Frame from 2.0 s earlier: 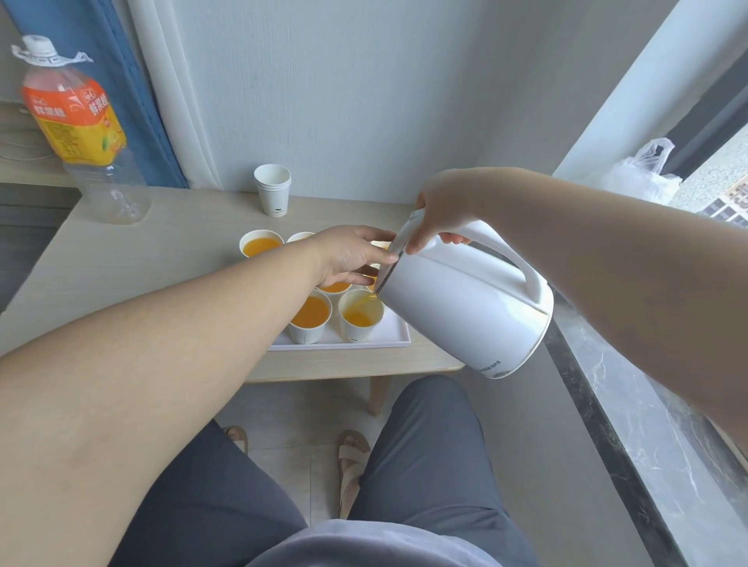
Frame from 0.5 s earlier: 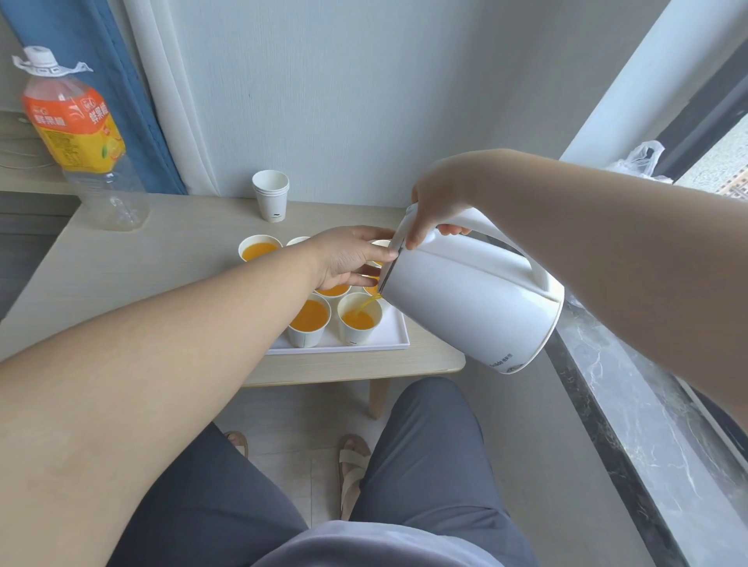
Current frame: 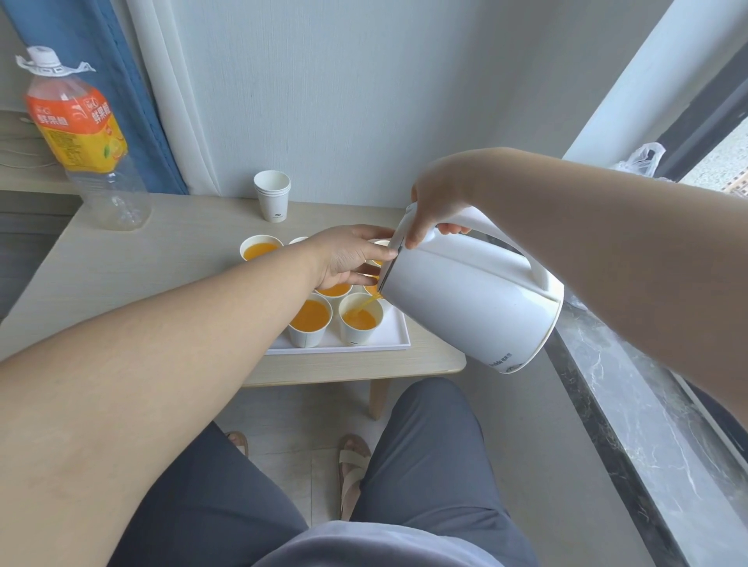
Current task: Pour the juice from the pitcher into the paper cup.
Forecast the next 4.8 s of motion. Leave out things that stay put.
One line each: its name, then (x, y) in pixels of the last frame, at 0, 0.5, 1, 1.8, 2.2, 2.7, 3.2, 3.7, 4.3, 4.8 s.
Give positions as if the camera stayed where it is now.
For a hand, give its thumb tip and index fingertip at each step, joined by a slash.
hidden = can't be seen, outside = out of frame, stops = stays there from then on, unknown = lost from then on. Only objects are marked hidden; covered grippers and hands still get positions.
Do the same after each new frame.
white electric kettle: (467, 295) (467, 292) (467, 293) (469, 287) (468, 285) (464, 284) (459, 283) (453, 284) (445, 287) (434, 296)
left hand: (398, 257)/(405, 238) (396, 253)/(402, 234) (395, 254)/(402, 236) (394, 252)/(401, 233) (393, 252)/(400, 232) (388, 252)/(397, 233) (382, 252)/(391, 233) (378, 255)/(385, 234) (373, 259)/(380, 240) (372, 261)/(375, 243)
right hand: (405, 244)/(432, 232) (402, 242)/(431, 227) (402, 241)/(428, 227) (400, 241)/(429, 224) (399, 240)/(428, 223) (393, 241)/(426, 226) (388, 243)/(423, 229) (386, 246)/(417, 229) (379, 248)/(409, 233) (380, 256)/(407, 242)

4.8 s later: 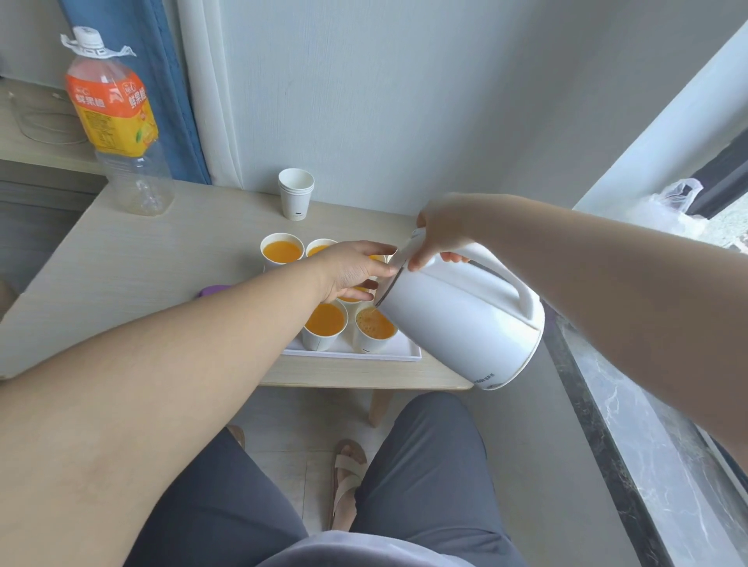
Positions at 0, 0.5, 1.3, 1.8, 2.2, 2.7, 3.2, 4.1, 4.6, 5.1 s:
white electric kettle: (458, 313) (465, 311) (497, 250) (480, 247) (481, 247) (481, 242) (479, 237) (484, 226) stops
left hand: (398, 272)/(401, 253) (423, 252)/(427, 232) (454, 204)/(453, 189) (432, 213)/(434, 202) (428, 214)/(429, 205) (425, 218)/(425, 208) (422, 217)/(421, 206) (424, 216)/(426, 202) stops
right hand: (407, 267)/(435, 256) (450, 248)/(479, 251) (462, 190)/(492, 194) (432, 198)/(464, 202) (425, 205)/(456, 202) (421, 203)/(456, 193) (420, 203)/(454, 191) (421, 198)/(453, 180) stops

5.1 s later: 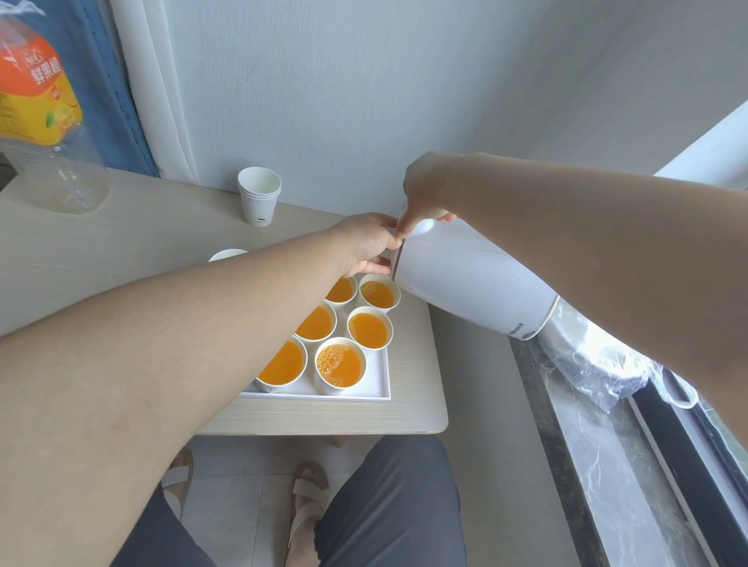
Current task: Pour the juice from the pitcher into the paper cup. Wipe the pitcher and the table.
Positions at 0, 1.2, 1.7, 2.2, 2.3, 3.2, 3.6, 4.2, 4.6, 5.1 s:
white electric kettle: (470, 274) (432, 295) (296, 314) outside outside outside outside outside outside outside
purple cloth: hidden hidden (156, 355) (156, 355) (156, 355) (129, 325) (30, 284) (155, 328) outside (79, 175)
left hand: (400, 252)/(403, 230) (389, 217)/(397, 203) (358, 167)/(338, 232) outside outside outside outside outside outside unknown
right hand: (398, 230)/(434, 214) (428, 231)/(451, 229) (302, 201)/(313, 234) (102, 270)/(102, 276) (138, 318)/(152, 324) (129, 342)/(127, 294) (11, 251)/(32, 224) (135, 257)/(87, 299) outside (121, 117)/(13, 122)

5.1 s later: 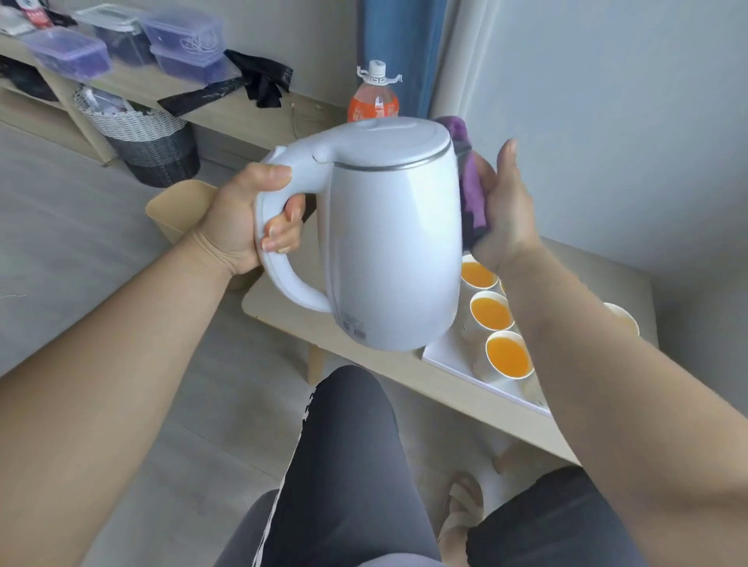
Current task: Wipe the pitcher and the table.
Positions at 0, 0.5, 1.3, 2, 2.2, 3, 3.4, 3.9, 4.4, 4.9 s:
white electric kettle: (383, 234) (366, 237) (332, 235) (367, 226) (402, 206) (431, 192) (434, 190) (438, 186) (435, 209) (435, 209)
purple cloth: (467, 181) (448, 289) (384, 318) (388, 310) stops
left hand: (295, 182)/(298, 218) (286, 188)/(284, 214) (281, 206)/(278, 225) (348, 200)/(333, 214) (397, 191)/(384, 193) (414, 186)/(404, 178) (404, 171)/(397, 159) (397, 164)/(395, 152) (417, 212)/(415, 201) (439, 334)/(442, 328)
right hand: (510, 145)/(449, 147) (441, 256)/(414, 256) (382, 283)/(372, 285) (436, 210)/(415, 218) (460, 179)/(439, 192) (461, 172)/(467, 183) (453, 167)/(469, 174) (453, 170)/(470, 171) (457, 191)/(453, 201) (527, 373)/(509, 377)

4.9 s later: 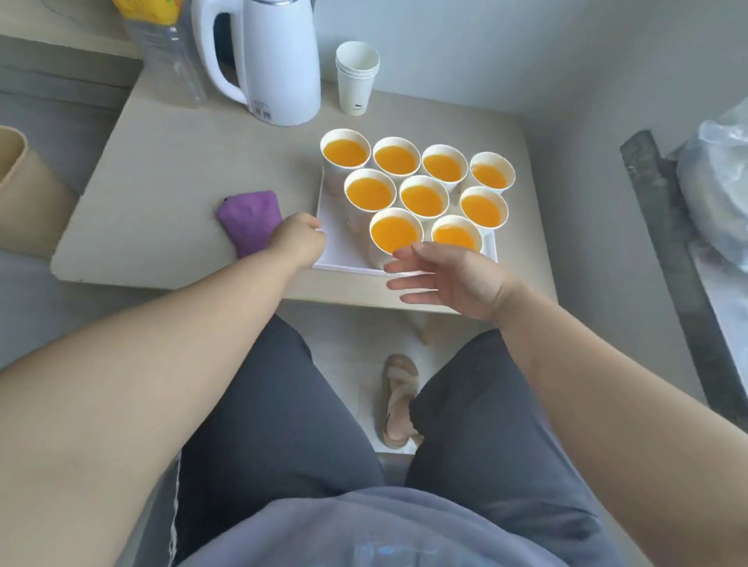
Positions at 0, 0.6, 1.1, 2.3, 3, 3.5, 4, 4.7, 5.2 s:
white tray with paper cups of juice: (409, 216) (409, 216) (410, 223) (408, 223) (429, 199) (469, 139) (460, 132) (451, 135) (452, 138)
left hand: (319, 235)/(323, 226) (308, 250)/(300, 243) (308, 249)/(306, 257) (316, 223)/(293, 245) (332, 197)/(315, 218) (375, 130)/(359, 158) (379, 129)/(365, 155) stops
right hand: (408, 245)/(393, 257) (506, 272)/(494, 273) (497, 264)/(493, 277) (498, 252)/(500, 265) (517, 238)/(512, 255) (558, 175)/(549, 192) (540, 160)/(535, 176) (528, 161)/(525, 174) (529, 160)/(529, 169)

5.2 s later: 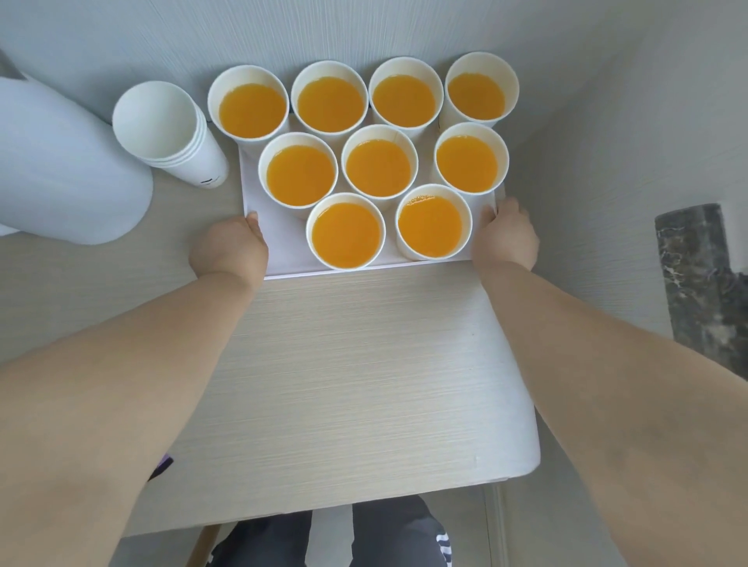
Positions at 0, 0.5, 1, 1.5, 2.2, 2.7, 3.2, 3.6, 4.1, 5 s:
purple cloth: (161, 465) (161, 465) (161, 465) (79, 436) (250, 359) (267, 356) (380, 387) (406, 415) (214, 400) (6, 350)
white tray with paper cups of juice: (372, 187) (374, 183) (375, 160) stops
left hand: (248, 207)/(240, 236) (255, 253)/(246, 258) (145, 357)/(159, 344) (24, 466)/(21, 436) (154, 431)/(148, 400) (235, 400)/(224, 373) (334, 424)/(320, 386) (305, 456)/(297, 410) (99, 442)/(83, 411) outside
right hand: (498, 207)/(501, 211) (459, 264)/(496, 243) (223, 389)/(238, 348) (61, 470)/(46, 420) (212, 387)/(236, 342) (254, 389)/(254, 345) (376, 420)/(378, 377) (374, 444)/(396, 404) (201, 441)/(199, 395) outside

